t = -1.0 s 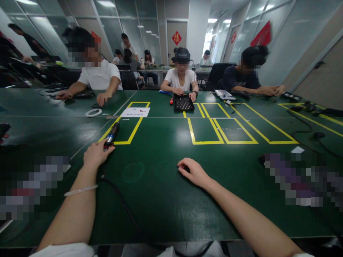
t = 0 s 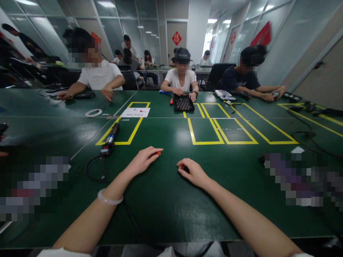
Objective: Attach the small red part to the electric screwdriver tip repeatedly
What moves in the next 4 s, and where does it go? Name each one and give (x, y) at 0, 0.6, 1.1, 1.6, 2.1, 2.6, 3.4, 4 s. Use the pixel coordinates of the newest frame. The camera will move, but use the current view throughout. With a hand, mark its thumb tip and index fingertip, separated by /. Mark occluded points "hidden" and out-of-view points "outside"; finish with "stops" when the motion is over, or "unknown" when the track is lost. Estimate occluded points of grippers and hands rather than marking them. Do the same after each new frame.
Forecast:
black and blue electric screwdriver: (111, 138) (111, 138) (111, 138) (111, 138) (111, 138) (111, 138) (148, 140) (173, 153)
small red part: (159, 153) (178, 168) (176, 168) (176, 167) (175, 167) (175, 167) (174, 166) (178, 165)
left hand: (158, 155)/(163, 150) (175, 173)/(180, 158) (175, 169)/(180, 159) (175, 170)/(176, 168) (131, 143)/(126, 139) (117, 150)/(108, 144) (149, 156)/(146, 143) (172, 171)/(175, 155)

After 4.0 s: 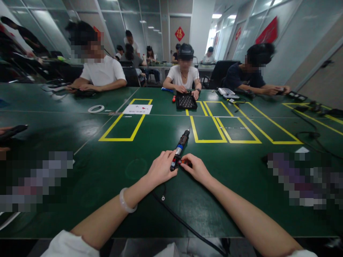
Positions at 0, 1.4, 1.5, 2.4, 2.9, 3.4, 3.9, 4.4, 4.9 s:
black and blue electric screwdriver: (180, 149) (183, 148) (183, 147) (124, 132) (121, 133) stops
small red part: (182, 162) (180, 163) (179, 162) hidden hidden (135, 140) (177, 160) (179, 162) (180, 163)
left hand: (176, 168)/(179, 152) (180, 165)/(179, 151) (179, 164)/(180, 150) (125, 142)/(120, 134) (124, 144)/(119, 141) (139, 141)/(138, 140) (178, 164)/(180, 160) (177, 164)/(182, 159) (178, 164)/(182, 153)
right hand: (182, 165)/(181, 163) (183, 165)/(180, 160) (184, 165)/(180, 162) (186, 164)/(183, 163) (187, 162)/(185, 166) (187, 161)/(183, 162) (190, 163)/(187, 169) (191, 166)/(190, 172) (187, 165)/(184, 161)

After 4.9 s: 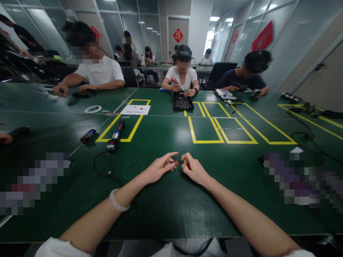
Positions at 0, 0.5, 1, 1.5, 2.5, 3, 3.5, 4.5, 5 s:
black and blue electric screwdriver: (116, 134) (116, 134) (116, 134) (116, 134) (116, 134) (116, 134) (119, 133) (177, 148) (178, 150)
small red part: (176, 163) (177, 164) (176, 174) (180, 168) (178, 166) stops
left hand: (175, 164)/(179, 154) (176, 169)/(180, 153) (175, 165)/(176, 166) (174, 167)/(176, 165) (177, 168)/(178, 166) (158, 149)/(159, 145) (122, 144)/(115, 137) (173, 167)/(175, 151) (174, 169)/(176, 152)
right hand: (184, 166)/(181, 162) (179, 168)/(178, 164) (180, 162)/(180, 171) (182, 167)/(179, 164) stops

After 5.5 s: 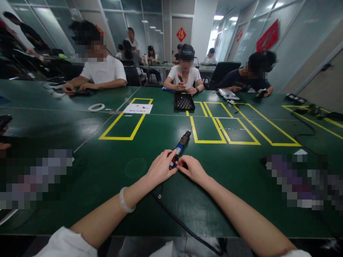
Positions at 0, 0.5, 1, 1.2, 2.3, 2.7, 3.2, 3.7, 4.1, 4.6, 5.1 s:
black and blue electric screwdriver: (180, 148) (180, 148) (165, 139) (143, 131) (123, 128) (122, 132) stops
left hand: (176, 167)/(178, 151) (178, 164)/(178, 150) (163, 152)/(160, 140) (143, 143)/(138, 135) (130, 138)/(127, 138) (178, 166)/(182, 161) (179, 169)/(182, 161) (179, 167)/(182, 161) (180, 168)/(183, 162) (179, 166)/(180, 163) (164, 149)/(166, 149)

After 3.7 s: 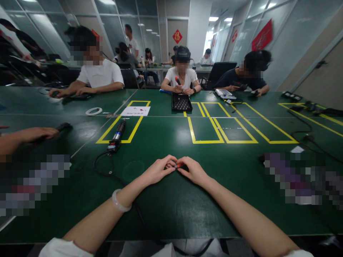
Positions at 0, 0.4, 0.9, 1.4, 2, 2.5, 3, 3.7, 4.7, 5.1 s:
black and blue electric screwdriver: (117, 136) (117, 136) (117, 136) (117, 136) (118, 135) (126, 135) (161, 142) (177, 152) (169, 146) (138, 134)
small red part: (177, 166) (177, 166) (176, 165) (177, 164) (176, 165) (175, 167) (175, 164) (177, 165) (166, 157) hidden
left hand: (176, 168)/(178, 163) (177, 169)/(179, 163) (176, 168)/(177, 165) (161, 151)/(162, 151) (119, 149)/(114, 140) (130, 149)/(124, 141) (160, 160)/(159, 146) (173, 171)/(177, 154) (167, 160)/(168, 146) (140, 145)/(135, 137)

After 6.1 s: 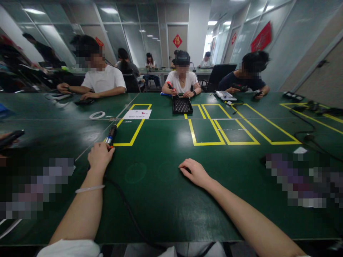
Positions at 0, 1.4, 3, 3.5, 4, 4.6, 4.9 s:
black and blue electric screwdriver: (111, 138) (111, 140) (110, 139) (132, 139) (171, 150) (177, 154) (177, 153)
left hand: (115, 147)/(108, 148) (177, 170)/(178, 169) (117, 149)/(109, 145) (137, 152)/(130, 144) (170, 168)/(170, 153) (174, 173)/(176, 157) (178, 170)/(176, 156)

